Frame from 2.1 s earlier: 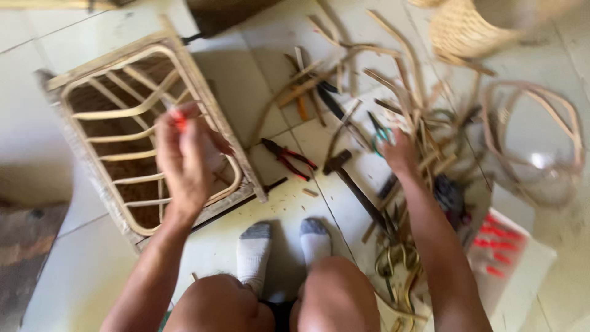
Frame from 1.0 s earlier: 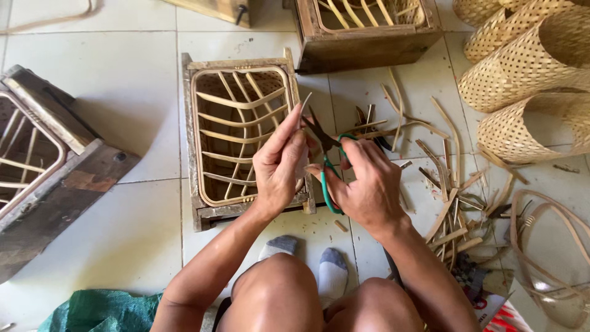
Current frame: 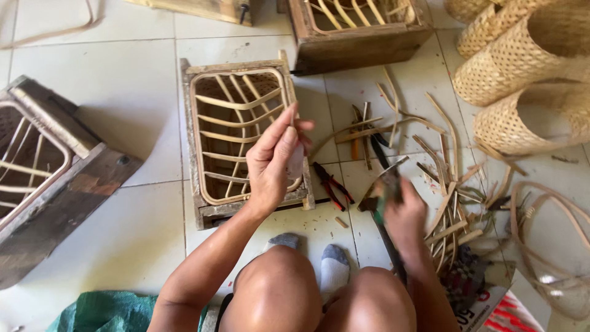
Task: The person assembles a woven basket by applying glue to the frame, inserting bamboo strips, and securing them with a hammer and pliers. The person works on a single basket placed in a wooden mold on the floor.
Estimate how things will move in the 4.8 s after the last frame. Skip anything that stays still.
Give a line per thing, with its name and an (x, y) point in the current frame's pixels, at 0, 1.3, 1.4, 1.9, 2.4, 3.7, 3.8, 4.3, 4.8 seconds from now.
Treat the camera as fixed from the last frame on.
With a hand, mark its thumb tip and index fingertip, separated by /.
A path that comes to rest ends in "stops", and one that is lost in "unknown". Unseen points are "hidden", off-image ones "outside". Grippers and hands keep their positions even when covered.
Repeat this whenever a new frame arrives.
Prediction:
small glue bottle with red cap: (296, 157) (262, 96) (270, 77) (237, 53) (230, 53) (254, 47) (259, 46) (281, 43) (293, 49)
green-handled scissors: (384, 192) (425, 216) stops
left hand: (292, 134)/(292, 106) (247, 91)/(255, 78) (230, 99)/(231, 88) (195, 120)/(184, 112) (194, 121)/(185, 112) (197, 122)/(177, 112) (197, 122)/(177, 111) (199, 123)/(178, 111) (194, 125)/(182, 118)
right hand: (386, 184)/(386, 178) (266, 110)/(265, 97) (266, 88)/(269, 73) (240, 63)/(239, 46) (236, 62)/(230, 46) (259, 57)/(253, 40) (262, 56)/(257, 39) (284, 50)/(281, 36) (292, 63)/(295, 53)

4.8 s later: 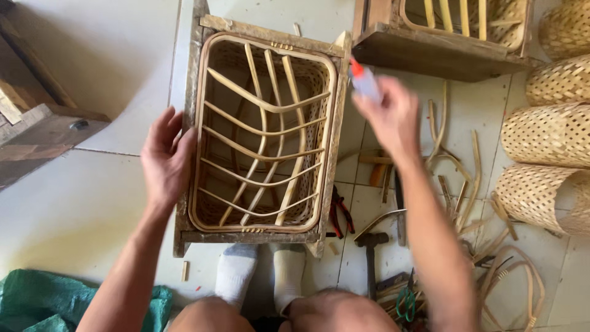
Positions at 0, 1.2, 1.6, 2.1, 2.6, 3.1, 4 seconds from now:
small glue bottle with red cap: (365, 82) (343, 159) (340, 182) (336, 190) (331, 229) (327, 241) (336, 243)
left hand: (190, 130)/(172, 107) (194, 221)/(183, 200) (194, 220)/(183, 199) (192, 222)/(182, 199) (193, 220)/(183, 198) (192, 220)/(182, 198) (217, 238)/(179, 199)
right hand: (355, 99)/(363, 87) (344, 160)/(340, 166) (340, 185)/(337, 185) (336, 191)/(333, 195) (331, 231)/(329, 236) (327, 243)/(325, 248) (339, 253)/(343, 234)

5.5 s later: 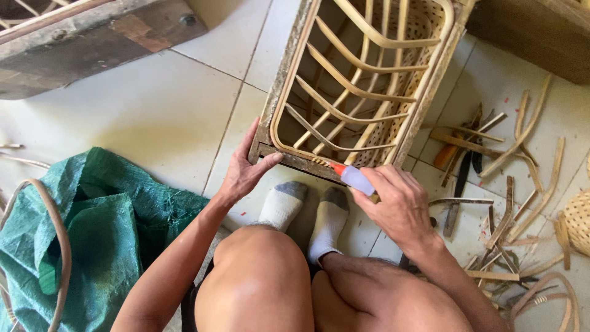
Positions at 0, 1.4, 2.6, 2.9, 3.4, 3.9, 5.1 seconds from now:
small glue bottle with red cap: (356, 179) (301, 86) (310, 41) (318, 17) outside outside outside
left hand: (280, 158)/(258, 118) (272, 142)/(258, 120) (274, 146)/(259, 123) stops
right hand: (355, 190)/(363, 172) (315, 76)/(305, 67) (321, 25)/(314, 21) outside outside outside (432, 4)/outside

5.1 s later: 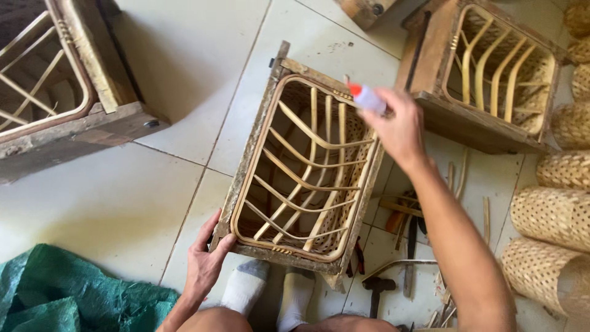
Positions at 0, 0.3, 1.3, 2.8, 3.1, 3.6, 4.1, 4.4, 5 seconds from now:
small glue bottle with red cap: (369, 100) (358, 113) (332, 83) (473, 214) (459, 205) (436, 201) stops
weathered wooden mold with eight-strip basket: (307, 168) (307, 168) (307, 168) (307, 168) (307, 168) (307, 168) (311, 181) (297, 179) (238, 133)
dark wooden mold with braced basket: (51, 83) (51, 83) (51, 83) (51, 83) (51, 83) outside outside outside outside
left hand: (232, 237)/(219, 212) (230, 236)/(218, 211) (230, 237)/(217, 211) (173, 220)/(178, 209) (130, 227)/(136, 220) outside outside outside (124, 182)/(83, 162)
right hand: (361, 112)/(371, 92) (353, 126)/(364, 105) (338, 91)/(340, 78) (454, 207)/(464, 207) (447, 194)/(463, 197) (416, 222)/(422, 226) (360, 219)/(364, 221) (360, 226)/(365, 229) (277, 211)/(276, 207)

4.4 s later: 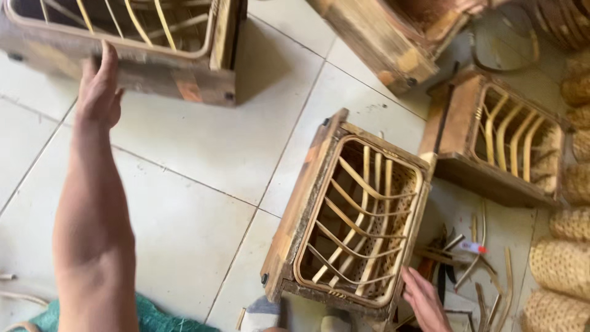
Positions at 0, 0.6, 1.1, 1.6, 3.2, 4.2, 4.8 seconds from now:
weathered wooden mold with eight-strip basket: (355, 221) (314, 182) (279, 163) (202, 176) (242, 253) stops
dark wooden mold with braced basket: (124, 28) (178, 30) stops
reddish wooden mold with six-strip basket: (502, 138) (502, 138) (502, 138) (502, 138) (511, 195) (424, 238) (411, 239)
left hand: (116, 54)/(95, 61) (216, 221)/(186, 203) (288, 238)/(281, 210) (152, 262)/(173, 237) (190, 207)/(172, 183) (338, 290)/(346, 253) (335, 295)/(337, 275)
right hand: (408, 268)/(409, 270) (336, 250)/(330, 246) (359, 168)/(370, 157) (273, 250)/(277, 226) (431, 209)/(441, 217) (379, 314)/(394, 296) outside

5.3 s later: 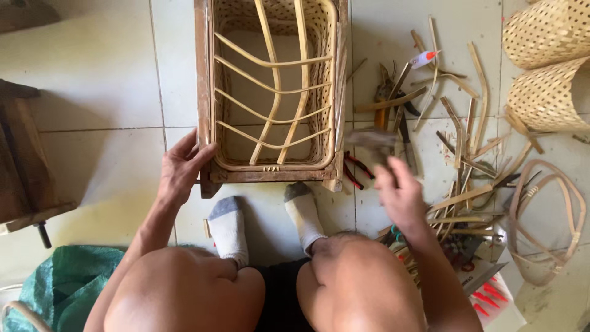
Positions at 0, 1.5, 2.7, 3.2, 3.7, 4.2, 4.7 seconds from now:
dark metal hammer: (383, 159) outside (334, 178) (313, 177) (393, 173) (381, 177) (381, 177)
red and black pliers: (354, 168) (354, 168) (354, 168) (354, 168) (354, 168) (354, 170) (372, 139)
left hand: (213, 146)/(207, 125) (205, 115)/(196, 101) (229, 184)/(245, 164) (221, 186)/(246, 162) (205, 125)/(201, 106) (201, 120)/(199, 107) (203, 136)/(195, 111)
right hand: (381, 175)/(381, 163) (221, 20)/(224, 29) (357, 194)/(357, 175) (332, 194)/(335, 179) (388, 182)/(400, 174) (351, 180)/(364, 164) (369, 157)/(360, 142)

